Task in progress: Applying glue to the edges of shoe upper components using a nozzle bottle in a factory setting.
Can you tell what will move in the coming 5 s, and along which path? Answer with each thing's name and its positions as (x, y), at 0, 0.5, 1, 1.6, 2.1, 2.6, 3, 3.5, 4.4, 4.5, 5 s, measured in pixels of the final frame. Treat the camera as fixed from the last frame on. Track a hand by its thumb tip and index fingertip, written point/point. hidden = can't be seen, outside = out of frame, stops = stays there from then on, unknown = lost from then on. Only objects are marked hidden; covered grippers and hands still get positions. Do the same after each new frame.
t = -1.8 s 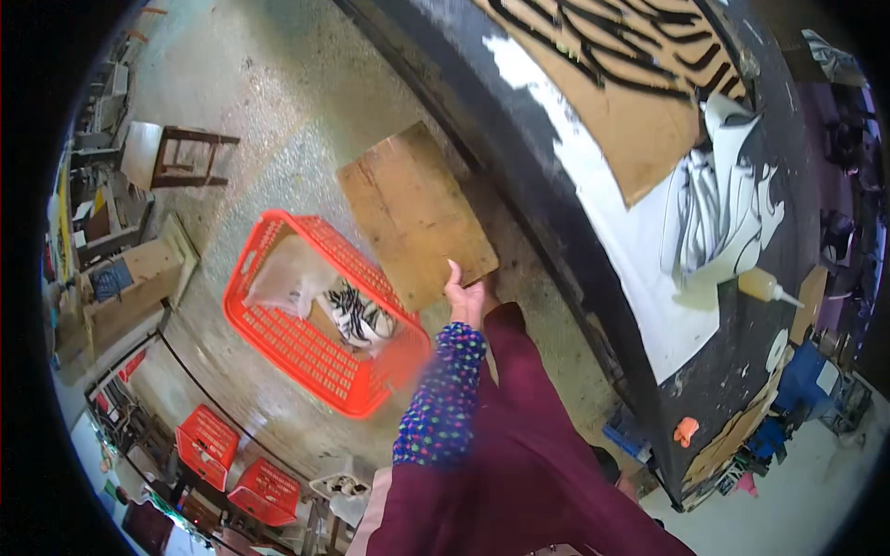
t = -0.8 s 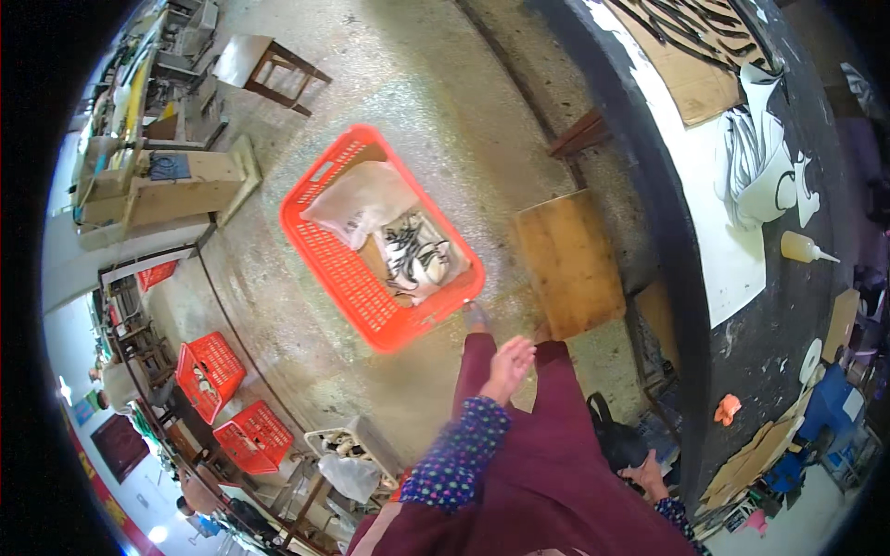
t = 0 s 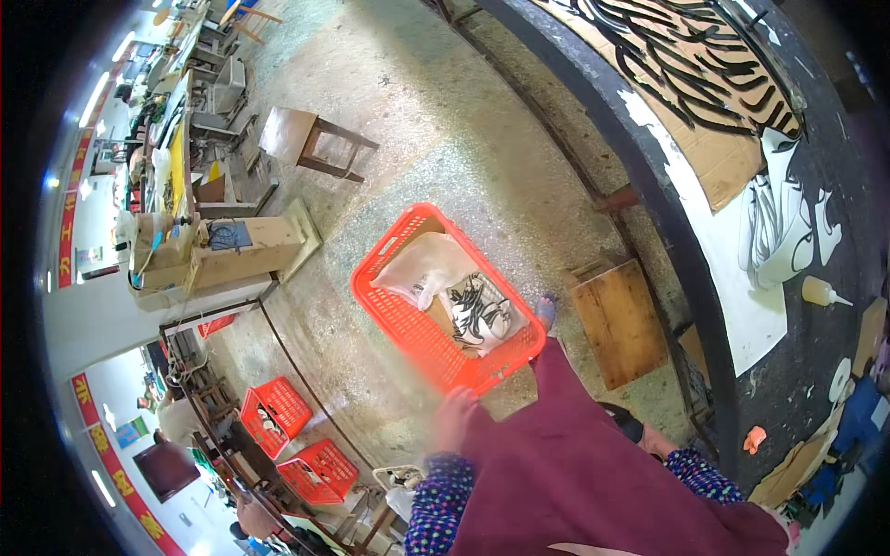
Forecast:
black zippered bag: (623, 423) (618, 421) (594, 421) (498, 455) (476, 480) (545, 490) (669, 492) (809, 480) (782, 414) (790, 409) (794, 414)
orange rag: (754, 439) (754, 439) (754, 439) (754, 439) (754, 439) (754, 439) (754, 439) (754, 439) (743, 437) (749, 433) (791, 389)
left hand: (465, 398)/(462, 387) (468, 381)/(467, 372) (463, 365)/(465, 355) (416, 298)/(423, 288) (357, 312)/(360, 309) (522, 379)/(528, 368) (492, 352)/(490, 351) (739, 439)/(754, 441) (763, 427)/(753, 429) (770, 418)/(759, 423) (787, 372)/(786, 371)
right hand: (627, 454)/(639, 427) (620, 445)/(638, 421) (595, 446)/(612, 421) (481, 474)/(516, 476) (461, 493)/(487, 490) (533, 509)/(558, 507) (662, 518)/(690, 510) (803, 496)/(811, 486) (790, 432)/(790, 440) (793, 429)/(804, 438) (792, 388)/(805, 378)

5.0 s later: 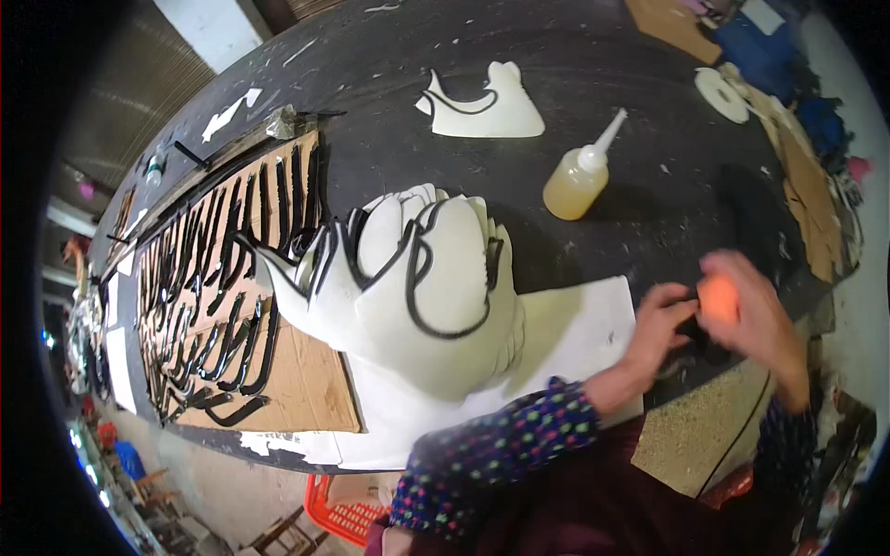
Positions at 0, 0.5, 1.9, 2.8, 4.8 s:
orange rag: (718, 297) (717, 212) (717, 212) (704, 280) (701, 404)
glue bottle with nozzle: (576, 182) (576, 182) (746, 331) (802, 347) (778, 366)
left hand: (685, 303)/(684, 293) (386, 359)/(344, 323) (572, 322)/(582, 286) (679, 297)/(691, 224) (677, 394)/(678, 367)
right hand: (715, 319)/(716, 271) (640, 187)/(638, 201) (760, 363)/(746, 291) (803, 372)/(810, 323) (779, 385)/(777, 330)

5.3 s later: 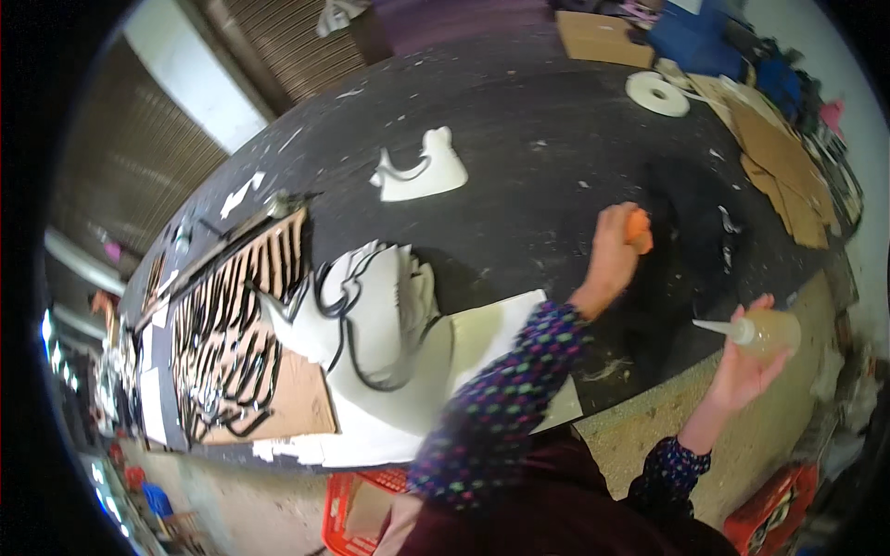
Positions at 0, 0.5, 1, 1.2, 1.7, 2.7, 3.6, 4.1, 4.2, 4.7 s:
orange rag: (638, 231) (634, 244) hidden hidden hidden (558, 288) stops
glue bottle with nozzle: (765, 332) (738, 311) (579, 305) (478, 334) (504, 357) (533, 403) (495, 439) (520, 359) (514, 381) (464, 457)
white shoe upper with black trim: (364, 347) (364, 347) (364, 347) (369, 374) (403, 433) (427, 465) (414, 472) stops
left hand: (640, 237)/(634, 208) (627, 254)/(608, 215) (371, 374)/(329, 358) (368, 378)/(336, 362) (391, 427)/(383, 409) (418, 438)/(421, 407) (401, 446)/(402, 414) stops
right hand: (782, 353)/(780, 310) (759, 329)/(746, 274) (617, 336)/(587, 255) (497, 380)/(492, 266) (525, 410)/(514, 287) (546, 472)/(557, 320) (505, 505)/(517, 341) (543, 389)/(529, 296) (532, 433)/(522, 314) (495, 537)/(469, 407)

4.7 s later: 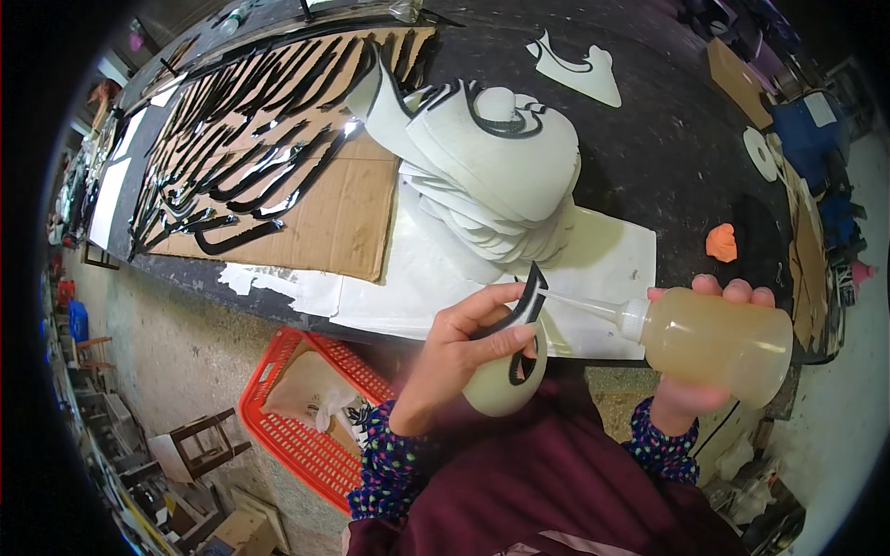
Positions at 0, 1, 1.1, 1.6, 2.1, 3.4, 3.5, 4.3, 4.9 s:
glue bottle with nozzle: (715, 342) (716, 338) (718, 327) (724, 334) (712, 339) (719, 337) (720, 341) (707, 354) (701, 269)
white shoe upper with black trim: (505, 367) (507, 374) (508, 374) (508, 373) (510, 377) (513, 378) (513, 377) (521, 411) (552, 439)
left hand: (529, 331)/(534, 291) (532, 333)/(539, 297) (533, 335)/(539, 299) (534, 336)/(538, 299) (532, 336)/(537, 300) (532, 333)/(538, 303) (532, 333)/(537, 303) (545, 369)/(552, 338) (558, 457)/(558, 371)
right hand: (711, 436)/(760, 291) (720, 427)/(760, 281) (722, 404)/(758, 269) (737, 406)/(761, 274) (719, 419)/(753, 282) (723, 422)/(750, 293) (725, 425)/(752, 294) (711, 399)/(747, 307) (721, 287)/(710, 246)

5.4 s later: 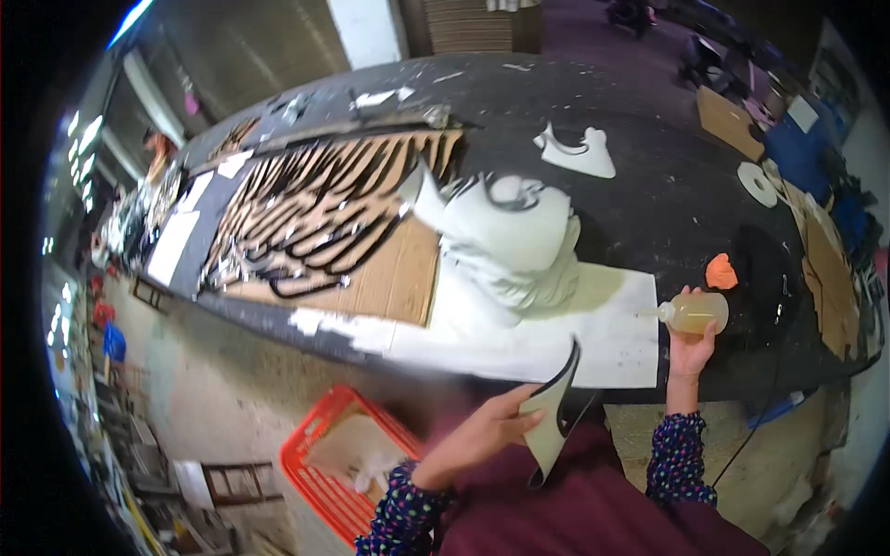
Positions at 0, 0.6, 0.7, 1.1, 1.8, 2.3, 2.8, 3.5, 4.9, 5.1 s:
white shoe upper with black trim: (548, 416) (645, 93) (647, 96) (649, 101) (593, 178) (575, 179) (577, 177) (506, 164) (523, 145) (523, 145)
white shoe upper with black trim: (580, 156) (580, 156) (580, 156) (580, 156) (580, 156) (580, 156) (589, 142) (530, 130) hidden hidden
white shoe upper with black trim: (512, 222) hidden hidden hidden hidden hidden hidden hidden (483, 235) (498, 255)
left hand: (547, 415)/(556, 386) (626, 64)/(625, 59) (629, 67)/(626, 64) (628, 83)/(626, 79) (574, 155)/(569, 150) (550, 166)/(523, 153) (553, 165)/(532, 156) (486, 154)/(469, 139) (445, 206)/(438, 202) (486, 235)/(477, 216)

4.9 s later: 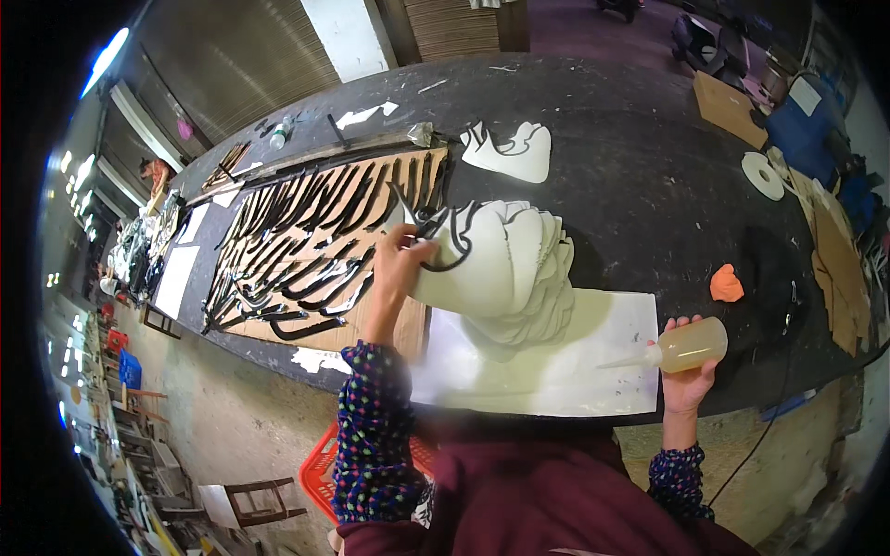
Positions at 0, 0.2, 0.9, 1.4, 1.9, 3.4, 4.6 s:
glue bottle with nozzle: (690, 345) (688, 343) (662, 343) (664, 355) (656, 357) (670, 359) (712, 321)
white shoe upper with black trim: (470, 271) (485, 295) (500, 386) (499, 393) (498, 399) (501, 412) (572, 152)
left hand: (430, 242)/(423, 235) (472, 274)/(463, 250) (509, 356)/(510, 320) (507, 372)/(509, 328) (511, 383)/(512, 338) (506, 387)/(509, 349) (535, 91)/(509, 62)
right hand: (715, 366)/(699, 317) (714, 365)/(695, 314) (685, 426)/(705, 275) (677, 446)/(705, 299) (668, 454)/(696, 309) (677, 433)/(702, 307) (732, 340)/(721, 299)

